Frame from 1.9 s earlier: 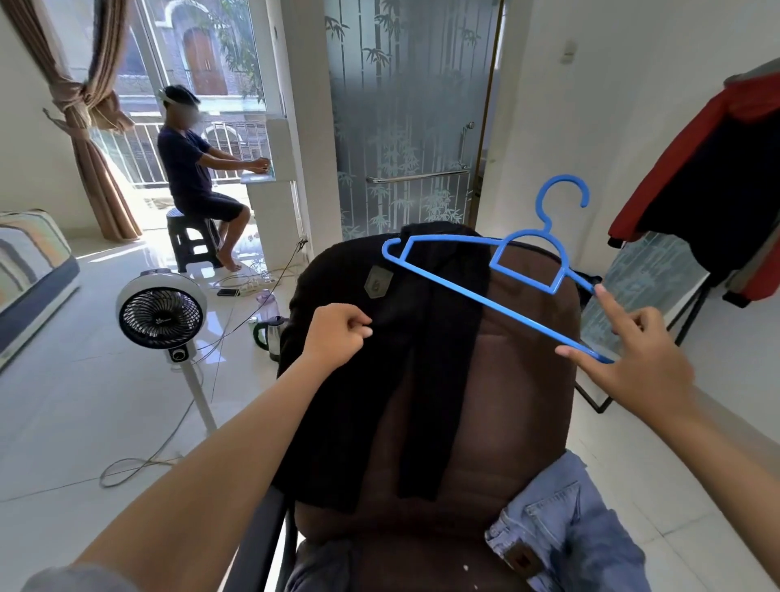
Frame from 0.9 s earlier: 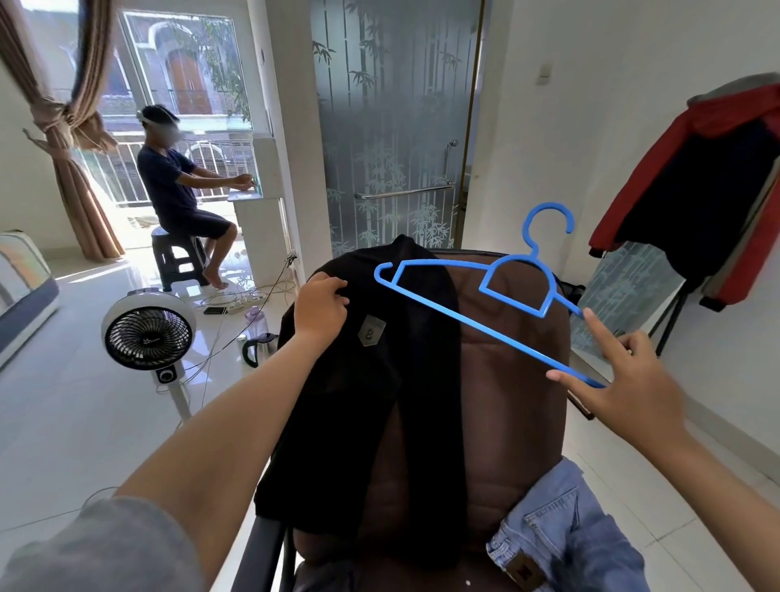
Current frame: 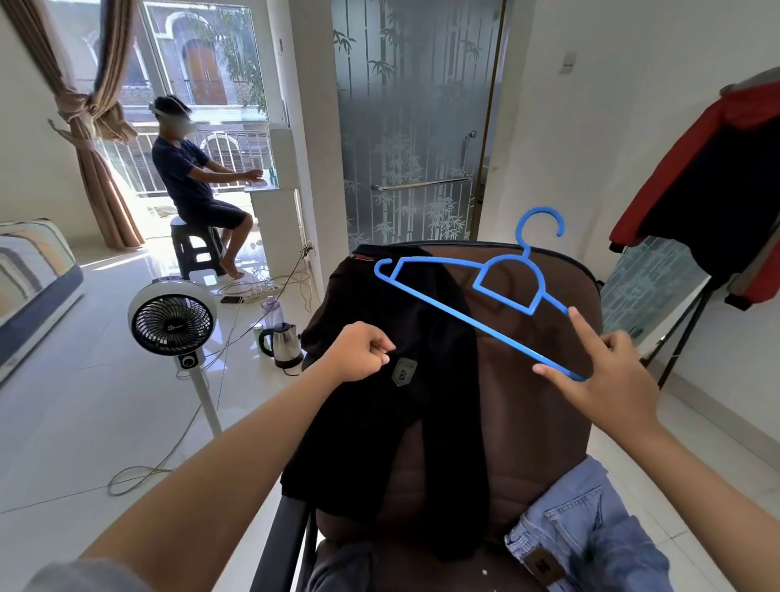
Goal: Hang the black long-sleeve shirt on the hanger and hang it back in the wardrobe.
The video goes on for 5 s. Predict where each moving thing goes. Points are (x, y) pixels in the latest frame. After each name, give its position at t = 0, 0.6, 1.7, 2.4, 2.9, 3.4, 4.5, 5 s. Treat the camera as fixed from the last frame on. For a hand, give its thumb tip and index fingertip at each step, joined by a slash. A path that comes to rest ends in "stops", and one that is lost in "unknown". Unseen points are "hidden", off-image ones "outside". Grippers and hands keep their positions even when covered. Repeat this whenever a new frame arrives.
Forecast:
blue plastic hanger: (502, 302) (496, 302) (435, 301) (411, 260) (402, 214) (399, 189) (278, 176) (322, 218)
black long-sleeve shirt: (378, 391) (373, 394) (366, 422) (327, 399) (331, 418) (270, 431) (224, 487) (275, 533)
left hand: (381, 356)/(390, 349) (332, 291)/(333, 283) (302, 318)/(322, 310) (328, 249)/(346, 233) (342, 195)/(384, 133) (316, 113)/(356, 55) (167, 75)/outside (216, 120)/(260, 55)
right hand: (530, 372)/(565, 316) (532, 373)/(561, 315) (480, 368)/(502, 300) (463, 342)/(497, 268) (466, 315)/(509, 219) (477, 297)/(545, 170) (506, 369)/(525, 370) (551, 313)/(579, 287)

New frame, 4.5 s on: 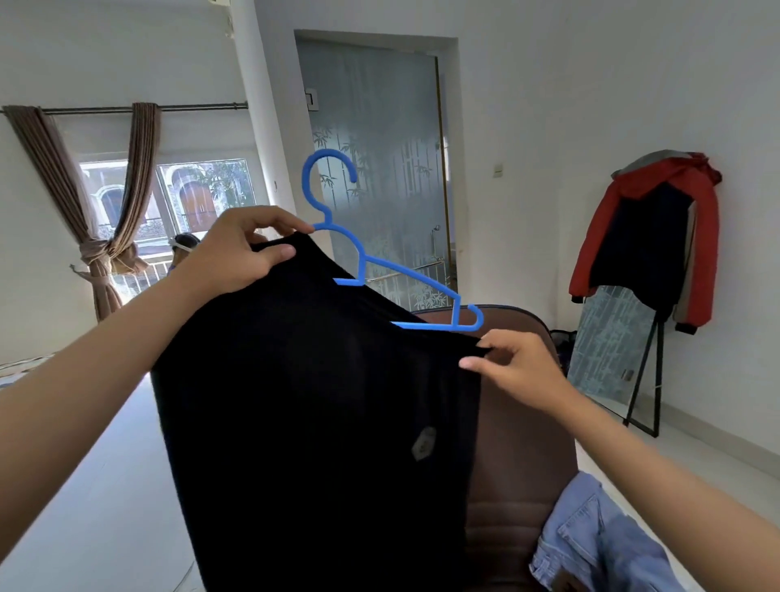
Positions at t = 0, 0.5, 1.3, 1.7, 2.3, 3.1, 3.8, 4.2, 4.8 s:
blue plastic hanger: (339, 281) (359, 295) (405, 274) (437, 258) (483, 278) (733, 330) hidden hidden hidden
black long-sleeve shirt: (323, 433) (354, 445) (406, 424) (429, 422) (488, 451) outside hidden hidden hidden
left hand: (293, 250)/(314, 229) (315, 263)/(338, 244) (360, 252)/(380, 229) (341, 263)/(360, 240) (370, 286)/(396, 263) (404, 353)/(434, 310) unknown
right hand: (459, 361)/(471, 362) (469, 324)/(476, 309) (499, 260)/(502, 256) (540, 241)/(539, 237) (557, 249)/(541, 239) outside unknown

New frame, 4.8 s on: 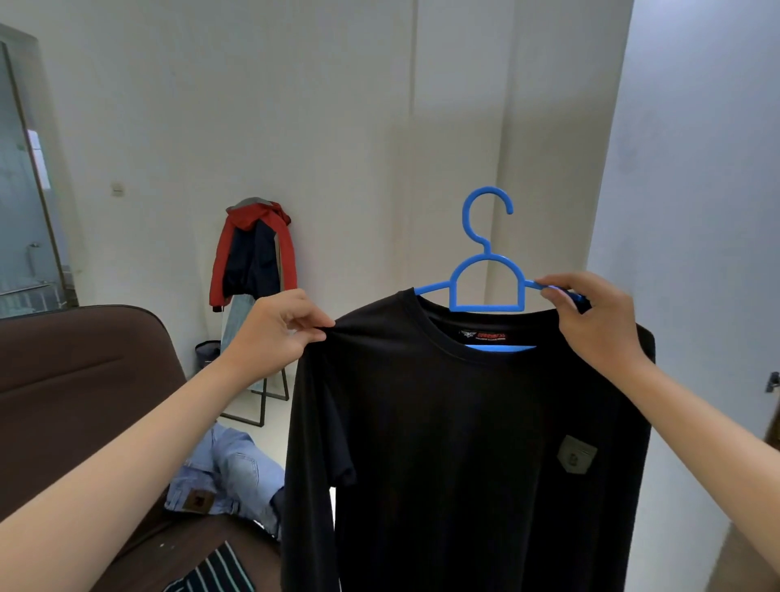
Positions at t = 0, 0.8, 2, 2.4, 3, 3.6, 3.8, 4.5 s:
blue plastic hanger: (486, 308) (578, 313) (715, 216) (764, 196) outside outside outside outside
black long-sleeve shirt: (463, 464) (514, 452) (674, 333) (731, 303) outside outside outside outside
left hand: (321, 334)/(334, 323) (471, 316)/(503, 304) (659, 269)/(668, 222) (715, 237)/(728, 199) outside outside outside outside
right hand: (543, 291)/(534, 280) (645, 297)/(635, 283) (771, 271)/outside outside outside outside outside outside

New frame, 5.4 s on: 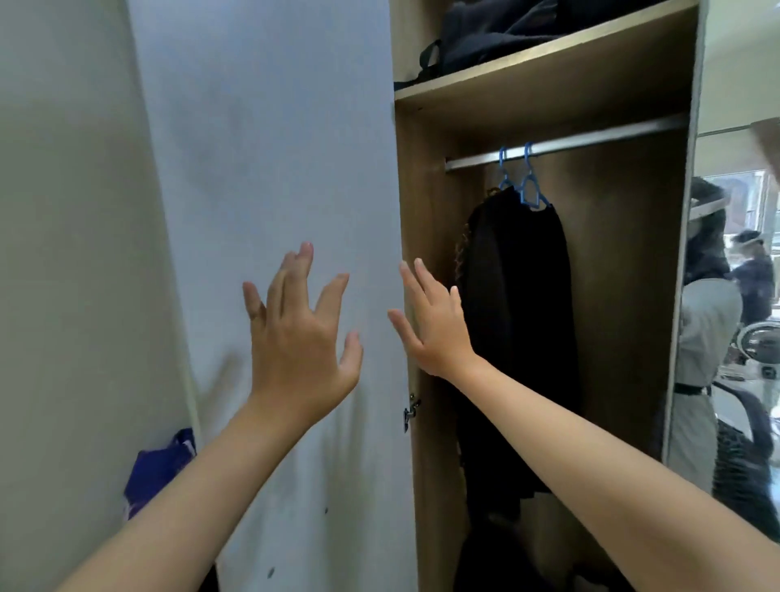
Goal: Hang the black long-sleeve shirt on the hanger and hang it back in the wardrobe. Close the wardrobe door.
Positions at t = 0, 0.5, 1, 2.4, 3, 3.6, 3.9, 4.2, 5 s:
white wardrobe door: (286, 232) (338, 371) (350, 375) (536, 269) (619, 310) hidden hidden hidden hidden
left hand: (348, 340)/(337, 283) (182, 423)/(165, 350) (224, 444)/(218, 378) (650, 386)/(659, 322) outside outside outside outside unknown
right hand: (389, 306)/(403, 263) (147, 285)/(128, 214) (209, 315)/(200, 252) (660, 286)/(673, 230) outside outside outside outside unknown

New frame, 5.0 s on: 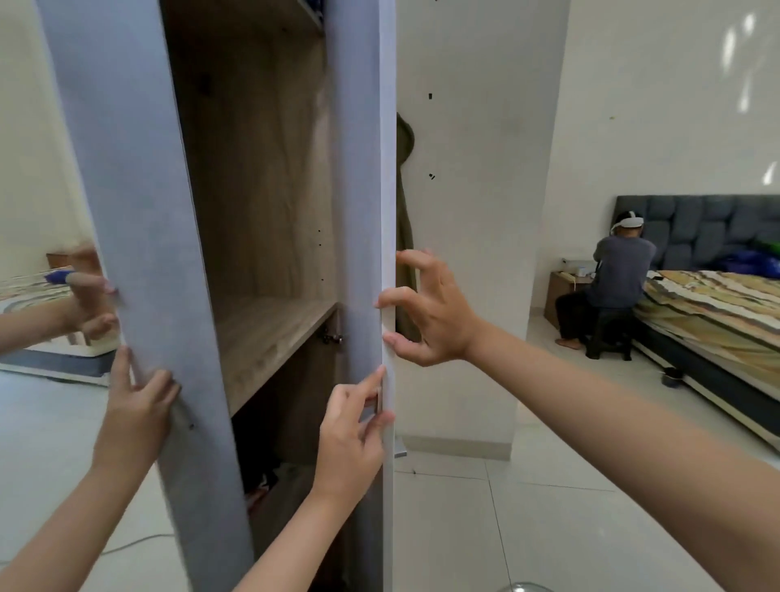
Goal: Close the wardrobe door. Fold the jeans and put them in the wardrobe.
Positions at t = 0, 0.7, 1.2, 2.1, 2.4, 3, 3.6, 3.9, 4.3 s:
white wardrobe door: (368, 244) (451, 237) (437, 223) hidden hidden hidden hidden hidden hidden
left hand: (388, 412)/(382, 366) (503, 348)/(495, 292) (460, 319)/(454, 265) (518, 332)/(504, 299) (764, 448)/(747, 394) unknown
right hand: (382, 323)/(377, 291) (527, 292)/(545, 231) (486, 284)/(536, 227) (542, 317)/(554, 281) outside unknown

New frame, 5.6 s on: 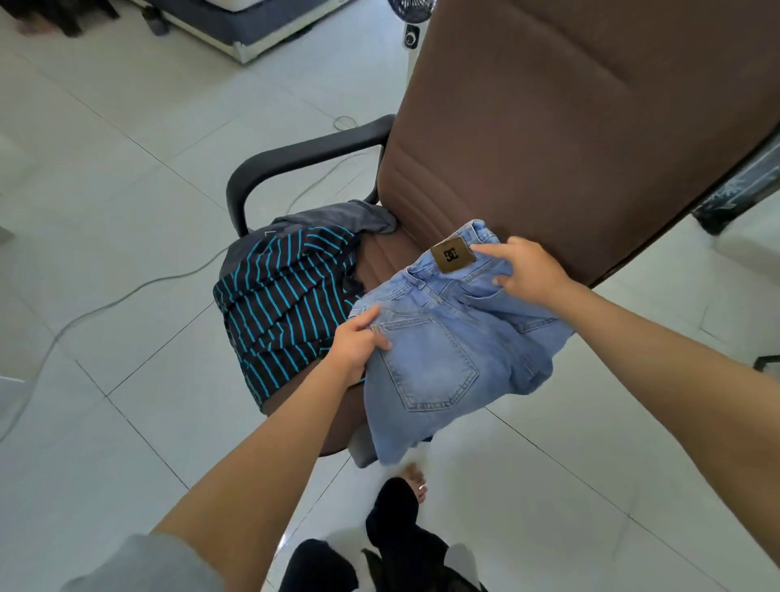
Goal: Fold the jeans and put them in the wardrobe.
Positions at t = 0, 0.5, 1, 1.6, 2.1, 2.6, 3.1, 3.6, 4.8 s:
light blue jeans: (457, 342) (420, 451) hidden hidden hidden hidden hidden hidden hidden
left hand: (389, 349)/(383, 310) (366, 371)/(335, 304) outside unknown
right hand: (495, 276)/(473, 242) (501, 315)/(498, 235) unknown

